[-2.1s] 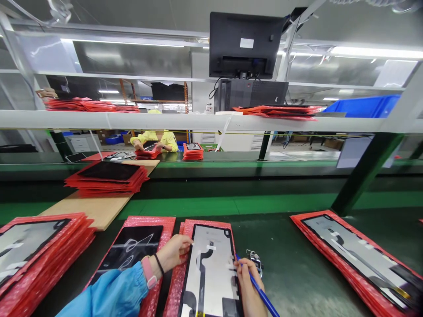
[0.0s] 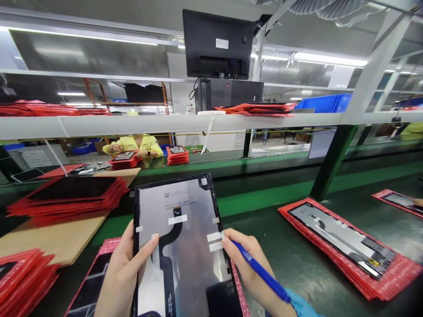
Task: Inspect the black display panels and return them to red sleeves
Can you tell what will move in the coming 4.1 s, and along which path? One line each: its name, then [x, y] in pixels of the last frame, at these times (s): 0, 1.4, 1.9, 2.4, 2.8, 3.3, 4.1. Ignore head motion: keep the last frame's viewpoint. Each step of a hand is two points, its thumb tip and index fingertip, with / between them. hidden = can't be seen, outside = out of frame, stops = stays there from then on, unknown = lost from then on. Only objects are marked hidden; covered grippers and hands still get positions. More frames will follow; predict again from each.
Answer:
black display panel: [182, 251] [202, 239] [218, 231] [183, 228] [174, 225] [164, 254] [172, 256]
blue pen: [260, 270] [260, 248] [282, 262] [264, 266] [252, 280] [281, 290] [268, 284]
left hand: [160, 226]/[152, 207] [210, 283]/[234, 271] [171, 236]/[172, 241] [122, 231]/[127, 228] [112, 229]/[114, 228] unknown
right hand: [221, 239]/[229, 260] [248, 247]/[219, 234] [263, 260]/[238, 244] [238, 264]/[224, 220] [222, 296]/[211, 220] [229, 288]/[221, 261] [224, 268]/[217, 248]

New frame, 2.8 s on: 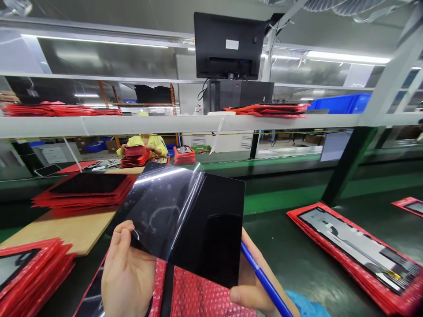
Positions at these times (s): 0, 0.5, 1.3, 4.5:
black display panel: [185, 222] [176, 249] [183, 252] [230, 261]
blue pen: [265, 281] [295, 293] [280, 287] [281, 242]
right hand: [235, 294]/[223, 219] [242, 287]/[232, 260] [235, 267]/[227, 248] [253, 227]/[261, 223]

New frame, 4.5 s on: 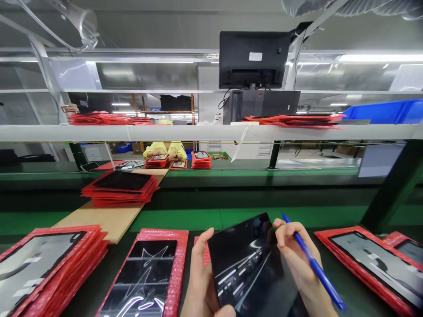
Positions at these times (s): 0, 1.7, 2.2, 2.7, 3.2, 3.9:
black display panel: [254, 273] [244, 288] [254, 292] [227, 305] [226, 305] [222, 298]
red bubble-wrap sleeve: [204, 251] [204, 251] [204, 251] [204, 251] [204, 251] [232, 295]
blue pen: [313, 262] hidden [289, 248] [300, 283] [313, 303] outside
left hand: [233, 294]/[212, 228] [208, 229]/[209, 215] [214, 231]/[214, 217] [208, 244]/[207, 238] [206, 256]/[200, 242] [208, 274]/[205, 262]

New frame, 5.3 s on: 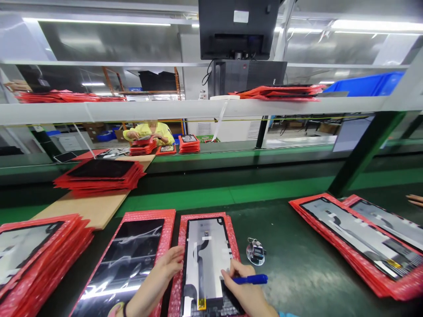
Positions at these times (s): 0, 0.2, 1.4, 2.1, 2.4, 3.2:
black display panel: [209, 267] [209, 267] [205, 233] [195, 224] stops
blue pen: [249, 280] [247, 282] [292, 249] [280, 253] [271, 254] [277, 257]
left hand: [182, 264]/[184, 249] [184, 262]/[186, 247] [186, 216]/[177, 193] [173, 232]/[156, 197] [177, 234]/[159, 197] [175, 223]/[167, 196]
right hand: [224, 272]/[233, 283] [223, 273]/[232, 284] [253, 220]/[241, 218] [237, 234]/[230, 223] [232, 220]/[248, 239] [235, 252]/[216, 224]

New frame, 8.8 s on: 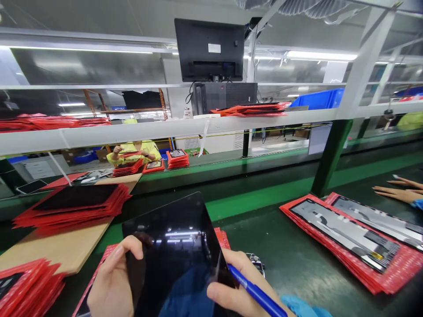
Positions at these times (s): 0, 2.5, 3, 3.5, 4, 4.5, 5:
black display panel: [175, 262] [212, 259] [212, 260] [204, 265] [194, 278] [200, 282] [210, 283]
blue pen: [258, 293] [257, 236] [258, 236] [251, 232] [250, 225] [248, 223] [246, 234]
right hand: [209, 291]/[201, 250] [234, 228]/[241, 219] [234, 228]/[242, 218] [224, 226]/[232, 215] [231, 220]/[237, 218] [229, 220]/[234, 214] [220, 225]/[228, 212]

